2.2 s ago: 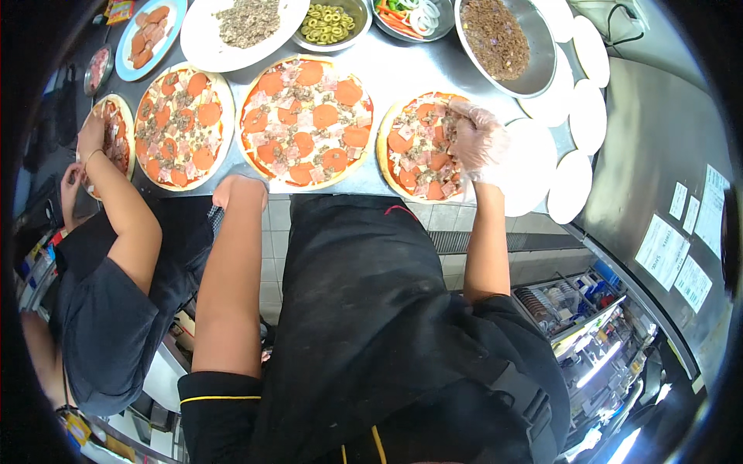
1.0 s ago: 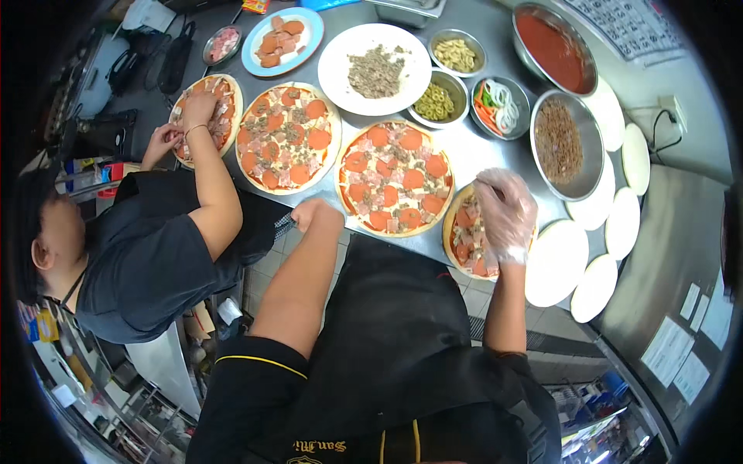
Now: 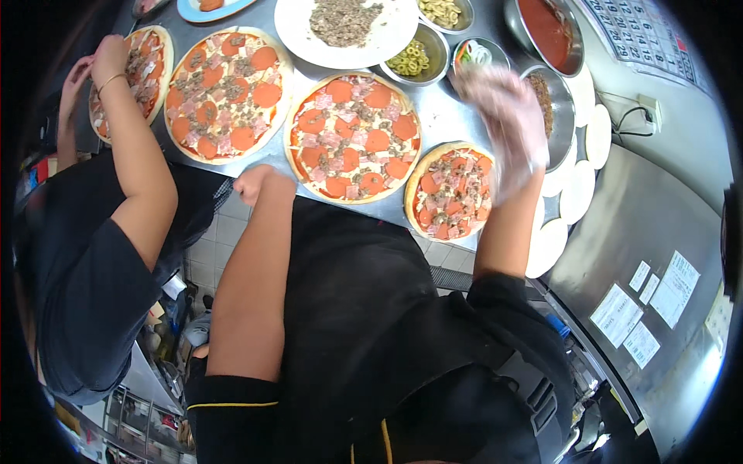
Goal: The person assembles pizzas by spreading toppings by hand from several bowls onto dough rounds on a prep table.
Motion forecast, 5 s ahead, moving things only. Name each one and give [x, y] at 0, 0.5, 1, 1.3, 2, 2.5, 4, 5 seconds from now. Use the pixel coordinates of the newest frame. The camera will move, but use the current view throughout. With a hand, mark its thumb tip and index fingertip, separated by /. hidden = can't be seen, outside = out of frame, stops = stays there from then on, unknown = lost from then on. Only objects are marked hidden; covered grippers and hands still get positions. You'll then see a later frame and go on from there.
handful of cooked ground meat: [467, 81] [456, 179] [433, 216] [434, 196] [445, 196] [429, 201] [377, 120] [391, 99]
left hand: [250, 180]/[253, 184] [248, 163]/[251, 168] [238, 175]/[246, 178] [238, 175]/[246, 176] [240, 178]/[248, 175] [237, 175]/[242, 180] [245, 180]/[252, 179] [239, 190]/[252, 185]
right hand: [471, 88]/[467, 74] [460, 183]/[460, 176] [432, 215]/[433, 212] [436, 196]/[437, 187] [451, 197]/[450, 188] [431, 204]/[428, 198] [386, 131]/[380, 117] [399, 95]/[398, 84]

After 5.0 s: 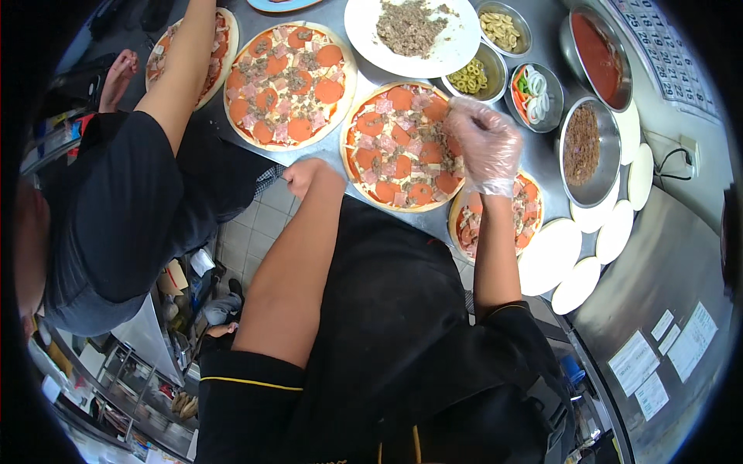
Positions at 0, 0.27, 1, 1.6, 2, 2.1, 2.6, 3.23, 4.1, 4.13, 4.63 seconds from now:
clear plastic glove: hidden hidden hidden hidden hidden hidden hidden [499, 246] [488, 243] [489, 248] [515, 242]
handful of cooked ground meat: [450, 114] [422, 38] hidden hidden hidden hidden hidden hidden hidden hidden hidden
left hand: [287, 180]/[300, 178] [290, 179]/[297, 180] [288, 171]/[299, 172] [290, 174]/[298, 173] [295, 168]/[296, 172] [298, 163]/[300, 167] [327, 197]/[330, 202] [483, 274]/[473, 266] [436, 206]/[434, 204] [431, 208]/[428, 205] [440, 218]/[431, 212]
right hand: [459, 110]/[458, 100] [429, 53]/[427, 31] [409, 33]/[405, 28] [436, 41]/[430, 27] [454, 72]/[467, 67] [483, 94]/[495, 103] [498, 137]/[504, 145] [491, 175]/[510, 183] [503, 280]/[490, 258] [514, 280]/[503, 258] [559, 252]/[566, 240]

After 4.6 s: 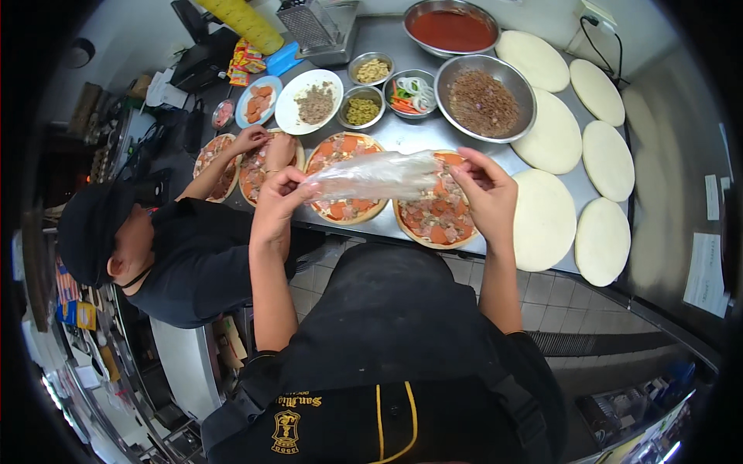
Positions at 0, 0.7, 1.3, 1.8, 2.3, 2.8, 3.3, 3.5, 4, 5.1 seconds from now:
clear plastic glove: [377, 176] [411, 136] [421, 137] [416, 127] stops
handful of pink bacon pieces: hidden hidden hidden hidden hidden [216, 115] [280, 72] [336, 46] [444, 205] [413, 197]
left hand: [315, 185]/[309, 184] [328, 158]/[325, 155] [230, 102]/[226, 105] [239, 114]/[230, 112] [234, 117]/[229, 115] [216, 109]/[216, 112] [242, 43]/[242, 41] [339, 42]/[341, 39] [447, 211]/[454, 191] [402, 189]/[399, 184]
right hand: [452, 171]/[456, 159] [419, 146]/[422, 132] [430, 133]/[438, 117] [433, 141]/[440, 133] [449, 150]/[456, 145] [452, 150]/[459, 147] [422, 131]/[424, 127] [432, 111]/[422, 113] [464, 180]/[448, 179] [417, 195]/[418, 194]

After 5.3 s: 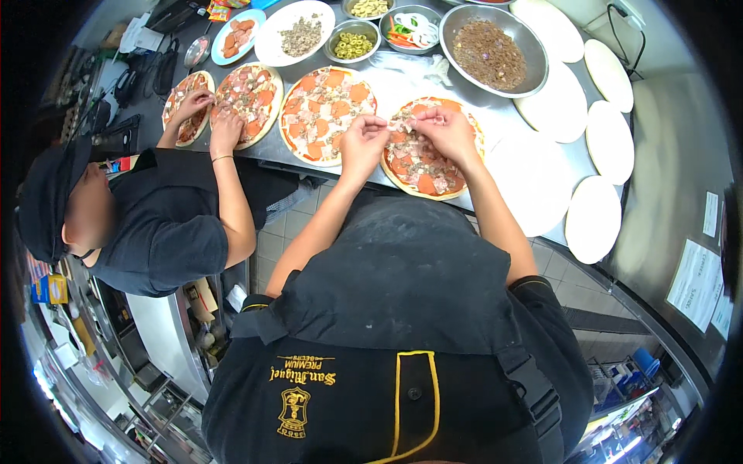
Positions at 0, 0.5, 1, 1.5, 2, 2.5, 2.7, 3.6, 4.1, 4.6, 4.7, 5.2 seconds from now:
handful of pink bacon pieces: [402, 124] [405, 113] [454, 123] [427, 121] [436, 115] [457, 108] [459, 112] [479, 139] [494, 147] [466, 173] [459, 173] [477, 170]
left hand: [388, 130]/[384, 124] [395, 128]/[391, 125] [399, 136]/[394, 130] [418, 125]/[414, 112] [429, 111]/[427, 105] [438, 111]/[434, 99] [455, 112]/[453, 104] [462, 122]/[459, 121] [439, 160]/[440, 151] [229, 402]/[220, 362] [201, 448]/[188, 427] outside
right hand: [410, 123]/[414, 121] [412, 107]/[421, 105] [452, 113]/[451, 103] [430, 119]/[429, 114] [441, 109]/[438, 112] [451, 111]/[459, 113] [457, 108]/[456, 118] [472, 140]/[477, 139] [484, 149]/[487, 144] [458, 176]/[468, 178] [452, 180]/[465, 177] [469, 178]/[471, 174]

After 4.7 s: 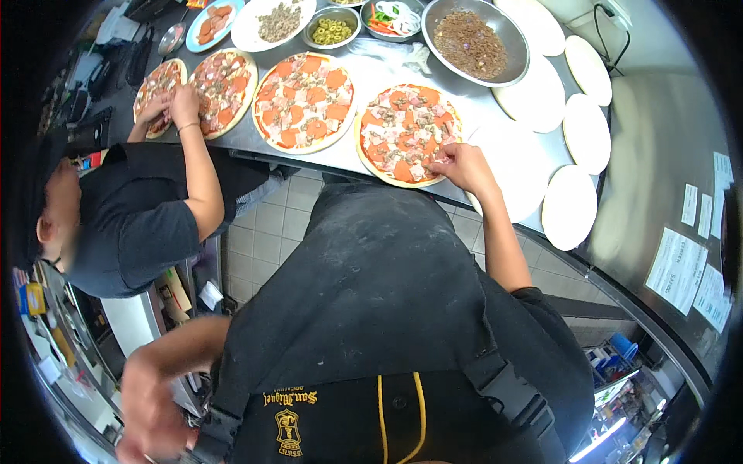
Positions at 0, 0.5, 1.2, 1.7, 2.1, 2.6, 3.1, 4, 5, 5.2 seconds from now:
handful of pink bacon pieces: [440, 161] [459, 160] [426, 160] [395, 146] [426, 146] [412, 136] [412, 140] [433, 139] [439, 109] [447, 111]
left hand: [183, 445]/[168, 423] outside [374, 146]/[370, 143] [392, 153]/[391, 147] [413, 147]/[417, 135] [410, 142]/[412, 134] [407, 142]/[409, 134] [401, 126]/[405, 119] [416, 117]/[423, 107] [414, 117]/[417, 109]
right hand: [434, 169]/[447, 166] [450, 167]/[452, 163] [417, 163]/[421, 159] [404, 150]/[410, 147] [430, 146]/[431, 135] [417, 135]/[419, 137] [413, 142]/[412, 143] [429, 140]/[430, 135] [437, 113]/[445, 111] [446, 119]/[450, 115]

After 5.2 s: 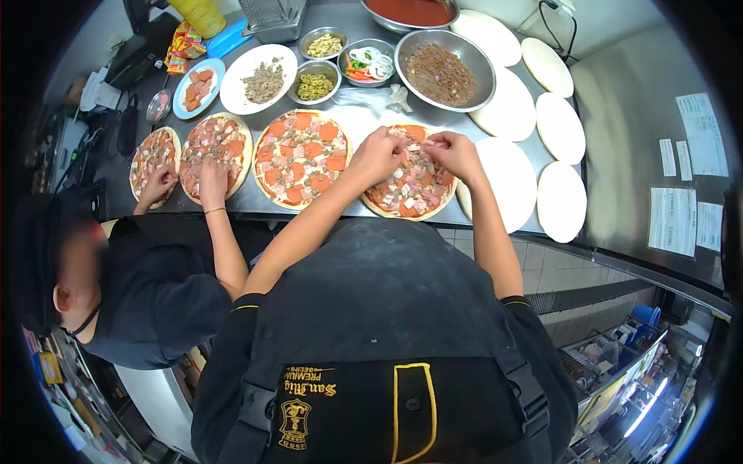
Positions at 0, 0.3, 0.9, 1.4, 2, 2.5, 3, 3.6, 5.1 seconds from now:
handful of pink bacon pieces: [427, 143] [435, 156] [414, 150] [436, 172] [431, 155] [433, 155] [409, 151] [400, 152] hidden
left hand: [400, 156]/[400, 148] [397, 153]/[396, 145] [413, 163]/[411, 146] [411, 180]/[413, 175] [396, 156]/[400, 148] [393, 150]/[391, 146] [393, 145]/[398, 139] [396, 152]/[397, 142] [225, 68]/[216, 67]
right hand: [429, 150]/[430, 145] [431, 158]/[430, 153] [415, 152]/[421, 146] [437, 172]/[435, 166] [430, 156]/[430, 152] [433, 157]/[434, 152] [416, 159]/[414, 152] [406, 159]/[406, 149] [434, 170]/[436, 165]

